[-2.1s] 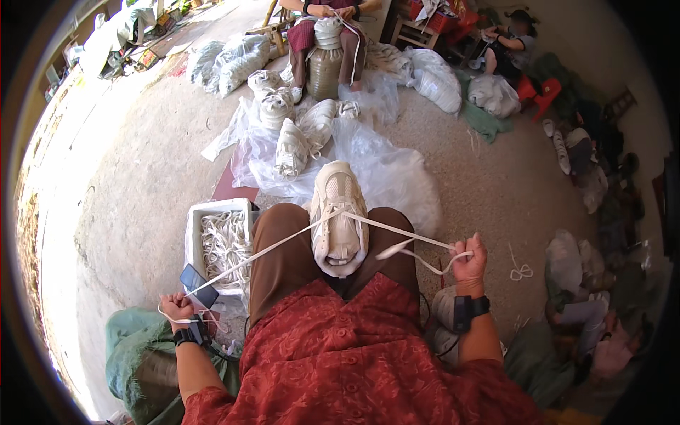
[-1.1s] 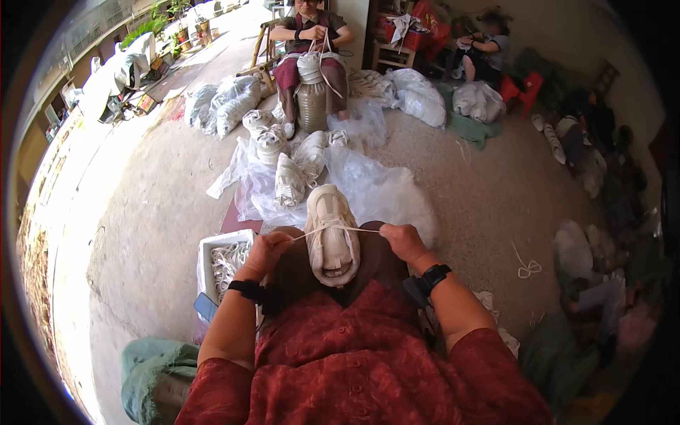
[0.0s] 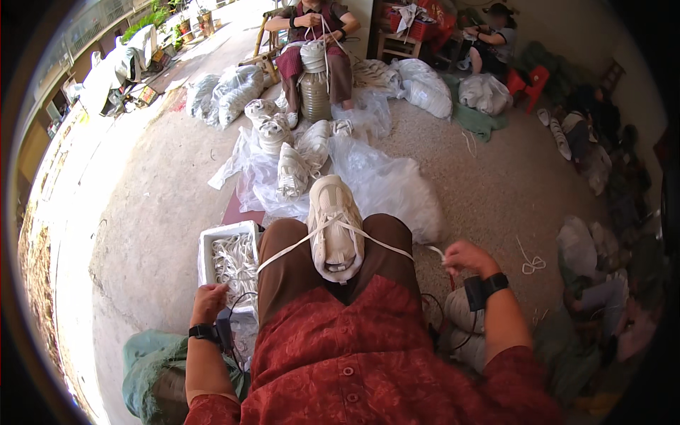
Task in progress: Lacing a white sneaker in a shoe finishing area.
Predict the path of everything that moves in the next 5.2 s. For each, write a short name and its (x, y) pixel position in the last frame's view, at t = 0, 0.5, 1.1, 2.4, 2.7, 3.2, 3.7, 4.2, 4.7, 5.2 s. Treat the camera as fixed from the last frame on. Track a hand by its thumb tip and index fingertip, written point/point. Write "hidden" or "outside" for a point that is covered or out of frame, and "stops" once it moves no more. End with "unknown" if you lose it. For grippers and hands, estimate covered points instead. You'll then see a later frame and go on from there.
white shoelace: (336, 220) (331, 220) (332, 222) (332, 217) (332, 217) (323, 220) (315, 218) (330, 223) (346, 212) (334, 224)
left hand: (226, 285)/(226, 294) (311, 230)/(310, 231) (311, 230)/(312, 231) (318, 220)/(314, 223) (324, 231)/(320, 225) (316, 225)/(316, 222) (317, 226)/(317, 224) (317, 228)/(316, 224) (339, 227)/(336, 227) (243, 259)/(243, 259)
right hand: (444, 263)/(448, 266) (347, 212)/(355, 213) (350, 216)/(357, 220) (351, 223)/(349, 218) (348, 221)/(348, 218) (326, 230)/(330, 232) (324, 222)/(322, 218) (358, 276)/(357, 275) (361, 263)/(367, 265) (475, 235)/(474, 236)

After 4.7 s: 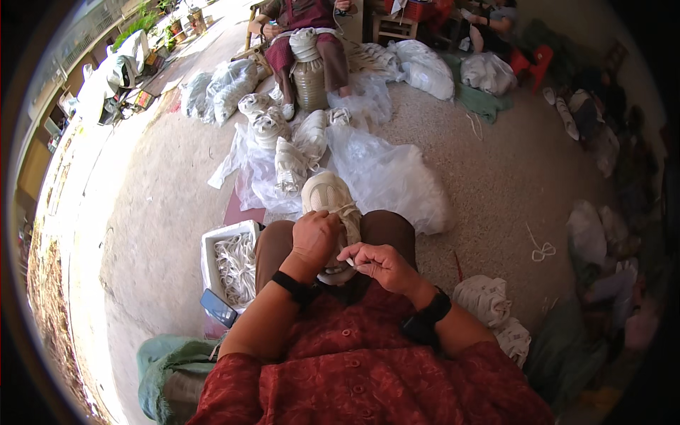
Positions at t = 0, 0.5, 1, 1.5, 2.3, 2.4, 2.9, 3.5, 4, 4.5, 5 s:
white shoelace: (342, 211) (331, 223) (332, 223) (330, 221) (329, 222) (329, 222) (335, 222) (331, 222) (327, 225) (335, 216) (333, 222)
left hand: (337, 226)/(333, 226) (241, 262)/(241, 262) (233, 267)/(233, 263) (313, 218)/(313, 220) (309, 217)/(307, 222) (314, 217)/(314, 224) (320, 226)/(311, 236) (254, 250)/(250, 263) (243, 263)/(241, 258) (186, 304)/(186, 302) (168, 328)/(168, 327)
right hand: (358, 266)/(364, 269) (482, 229)/(482, 231) (420, 227)/(419, 214) (350, 210)/(347, 209) (348, 225)/(354, 230) (349, 222)/(355, 227) (364, 221)/(366, 208) (423, 219)/(428, 213) (435, 240)/(442, 244) (443, 242)/(441, 224) (460, 230)/(459, 230)

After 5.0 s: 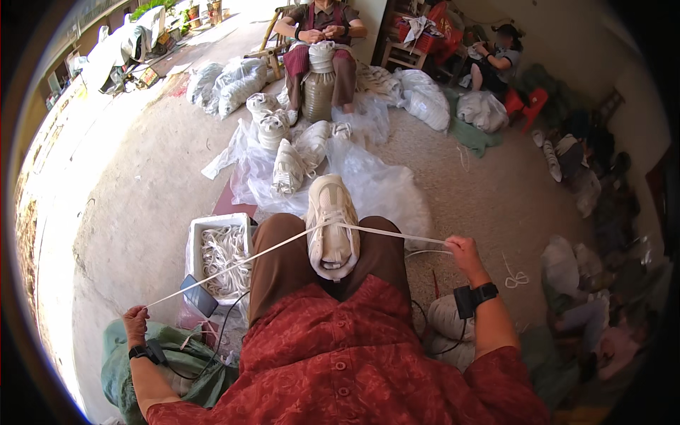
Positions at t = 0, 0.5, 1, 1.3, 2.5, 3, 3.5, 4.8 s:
left hand: (143, 309)/(144, 307) (156, 340)/(156, 340) (210, 275)/(207, 281) (308, 244)/(306, 246) (309, 233)/(305, 236) (313, 233)/(309, 235) (316, 227)/(315, 229) (321, 229)/(320, 226)
right hand: (447, 243)/(446, 244) (520, 300)/(522, 303) (457, 279)/(461, 282) (358, 243)/(363, 241) (342, 230)/(348, 228) (350, 233)/(348, 227) (342, 253)/(344, 250) (331, 225)/(330, 224)

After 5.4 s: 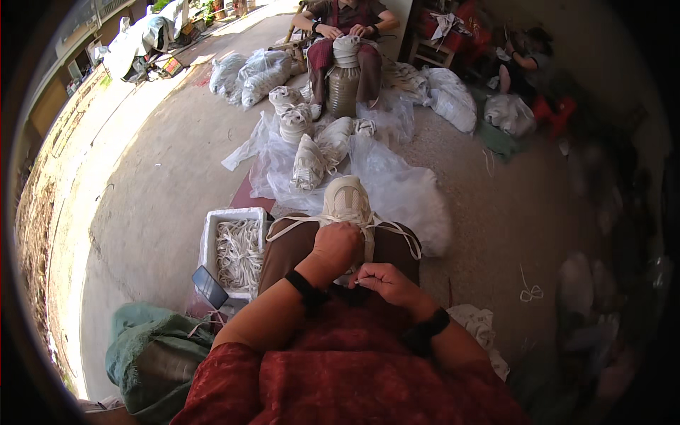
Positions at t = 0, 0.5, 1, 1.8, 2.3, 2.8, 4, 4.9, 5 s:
left hand: (359, 241)/(351, 239) (163, 273)/(163, 270) (305, 236)/(296, 231) (331, 220)/(333, 227) (332, 228)/(323, 232) (324, 222)/(322, 224) (321, 224)/(318, 234) (261, 234)/(255, 234) (264, 236)/(260, 237)
right hand: (360, 280)/(357, 285) (519, 271)/(519, 278) (369, 238)/(373, 225) (372, 215)/(375, 218) (368, 229)/(373, 233) (369, 225)/(372, 227) (372, 222)/(374, 223) (447, 242)/(452, 238) (444, 245)/(448, 242)

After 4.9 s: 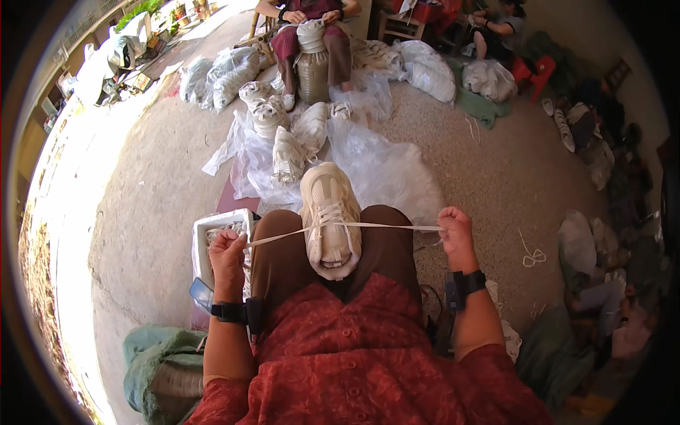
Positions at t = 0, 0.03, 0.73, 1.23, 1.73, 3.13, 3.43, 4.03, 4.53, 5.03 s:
left hand: (244, 236)/(239, 237) (248, 237)/(244, 239) (269, 280)/(262, 276) (279, 280)/(274, 275) (274, 277)/(271, 273) (205, 260)/(209, 258) (247, 270)/(245, 253) (324, 241)/(318, 225) stops
right hand: (440, 218)/(444, 214) (437, 221)/(440, 218) (353, 222)/(349, 215) (344, 220)/(349, 218) (352, 223)/(349, 218) (353, 234)/(357, 216) (354, 241)/(359, 223) (346, 217)/(343, 211) (359, 224)/(349, 218) (351, 221)/(347, 218)

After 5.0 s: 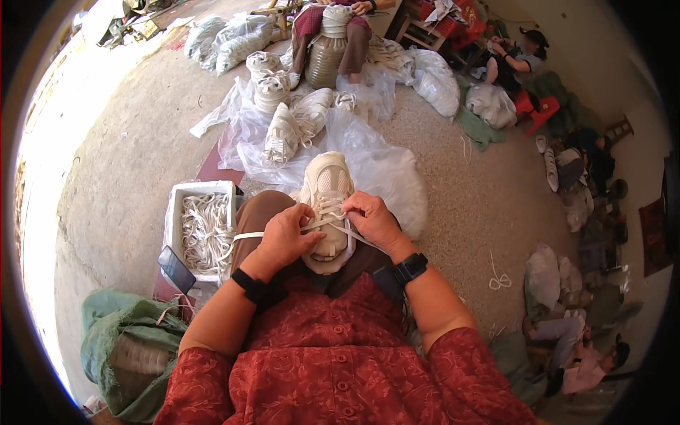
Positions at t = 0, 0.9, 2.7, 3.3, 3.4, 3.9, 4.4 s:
left hand: (320, 236)/(309, 219) (320, 226)/(306, 224) (124, 295)/(123, 296) (297, 250)/(297, 250) (304, 229)/(305, 229) (302, 218)/(301, 221) (302, 220)/(300, 221)
right hand: (346, 216)/(344, 213) (353, 215)/(356, 218) (498, 302)/(503, 307) (350, 228)/(357, 227) (349, 212)/(355, 215) (339, 210)/(349, 214) (342, 221)/(347, 214)

